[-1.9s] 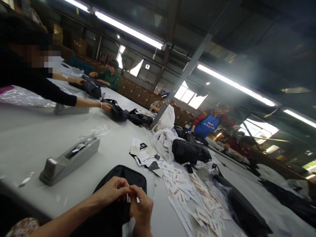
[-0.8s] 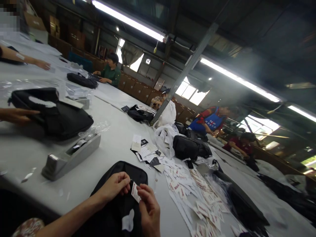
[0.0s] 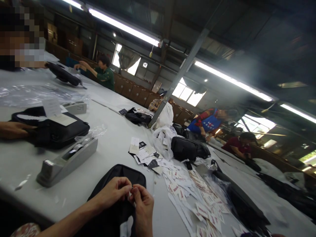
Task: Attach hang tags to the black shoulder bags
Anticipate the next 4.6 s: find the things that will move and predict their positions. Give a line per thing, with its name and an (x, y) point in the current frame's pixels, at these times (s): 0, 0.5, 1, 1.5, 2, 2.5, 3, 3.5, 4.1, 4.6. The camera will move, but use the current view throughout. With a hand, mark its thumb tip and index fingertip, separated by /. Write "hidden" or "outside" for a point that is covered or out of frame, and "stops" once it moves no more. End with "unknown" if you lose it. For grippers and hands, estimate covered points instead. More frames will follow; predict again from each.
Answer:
black and white hang tag set: (134, 145) (134, 145) (134, 145) (134, 145) (137, 144) (139, 137) (140, 150) (158, 182) hidden outside
left hand: (134, 186)/(131, 191) (132, 187)/(130, 191) (131, 188)/(126, 194) (128, 179)/(127, 185) (134, 152)/(136, 146) (129, 128)/(130, 132) (125, 129)/(126, 134) (128, 139)/(129, 147) (166, 210)/(161, 183) outside
right hand: (135, 187)/(133, 187) (132, 188)/(131, 187) (129, 190)/(128, 195) (135, 182)/(130, 187) unknown

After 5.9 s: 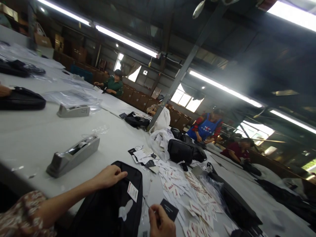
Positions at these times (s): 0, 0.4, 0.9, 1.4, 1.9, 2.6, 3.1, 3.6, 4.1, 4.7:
black shoulder bag: (111, 203) (111, 200) (118, 195) (111, 194) (112, 192) (107, 185) (108, 176) stops
left hand: (127, 177)/(120, 182) (133, 164)/(131, 169) (130, 162)/(129, 169) (130, 169)/(128, 169) (127, 170)/(129, 171) (124, 162)/(123, 163) (133, 154)/(133, 155) (134, 156)/(133, 158) (135, 156)/(134, 158) (136, 159)/(132, 162)

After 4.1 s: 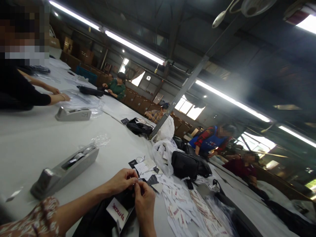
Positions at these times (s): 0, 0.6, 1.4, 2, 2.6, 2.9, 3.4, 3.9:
black shoulder bag: (105, 217) (105, 217) (109, 222) (109, 224) (112, 219) (114, 217) (118, 208) (114, 229)
small white tag with red logo: (118, 212) (118, 212) (117, 216) (121, 223) (122, 217) (122, 216) (117, 217) (130, 214)
black and white hang tag set: hidden (137, 229) (147, 233) hidden hidden hidden hidden (148, 199)
left hand: (139, 179)/(137, 182) (141, 186)/(136, 190) (124, 210)/(124, 206) (128, 215)/(133, 214) (120, 220)/(131, 208) (120, 220)/(129, 208) (118, 222)/(125, 210) (132, 203)/(136, 201)
right hand: (137, 182)/(134, 185) (138, 184)/(136, 186) (145, 205)/(146, 200) (139, 201)/(138, 200) (139, 202)/(134, 201) (133, 199)/(128, 191) (126, 189)/(123, 191) (148, 191)/(146, 195)

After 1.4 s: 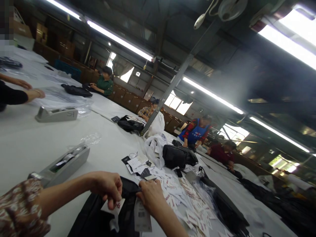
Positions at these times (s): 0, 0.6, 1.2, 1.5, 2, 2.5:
black shoulder bag: (106, 212) (106, 213) (109, 210) (110, 207) (114, 200) (111, 217)
small white tag with red logo: (113, 206) (117, 212) (118, 207) (118, 206) (114, 208) (126, 203)
black and white hang tag set: (142, 216) hidden hidden hidden hidden (142, 188)
left hand: (120, 200)/(119, 196) (124, 204)/(128, 202) (117, 209)/(126, 198) (117, 209)/(124, 198) (115, 212)/(120, 201) (127, 192)/(130, 191)
right hand: (139, 193)/(140, 189) (133, 191)/(132, 190) (134, 192)/(129, 192) (128, 190)/(122, 184) (121, 182)/(118, 185) (141, 180)/(139, 185)

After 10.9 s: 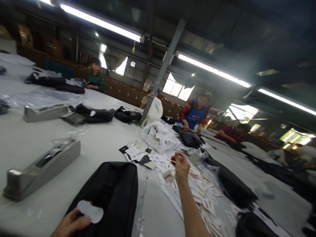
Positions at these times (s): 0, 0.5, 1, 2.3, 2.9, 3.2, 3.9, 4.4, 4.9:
black shoulder bag: hidden (102, 203) (99, 199) (103, 195) stops
small white tag with red logo: (168, 176) (138, 199) hidden (102, 189) (97, 195) (86, 197) (103, 183) stops
right hand: (175, 153)/(174, 152) (134, 169)/(133, 166) (117, 170)/(114, 173) (110, 182)/(111, 177) (108, 188)/(103, 188) (97, 182)/(93, 185) (110, 169)/(109, 173) (111, 172)/(109, 176) (111, 173)/(109, 178)

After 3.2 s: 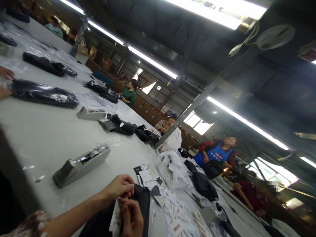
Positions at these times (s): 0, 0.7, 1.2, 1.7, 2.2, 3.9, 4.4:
small white tag with red logo: (116, 217) (130, 209) (129, 211) (131, 210) (130, 212) hidden hidden
left hand: (137, 184)/(134, 186) (134, 199)/(133, 203) (134, 201)/(132, 206) (133, 203)/(131, 208) (133, 204)/(130, 209) (134, 179)/(134, 187) unknown
right hand: (128, 206)/(123, 207) (138, 196)/(134, 199) (137, 199)/(133, 203) (137, 201)/(133, 204) (137, 202)/(132, 204) (155, 166)/(154, 170) (150, 162)/(151, 164)

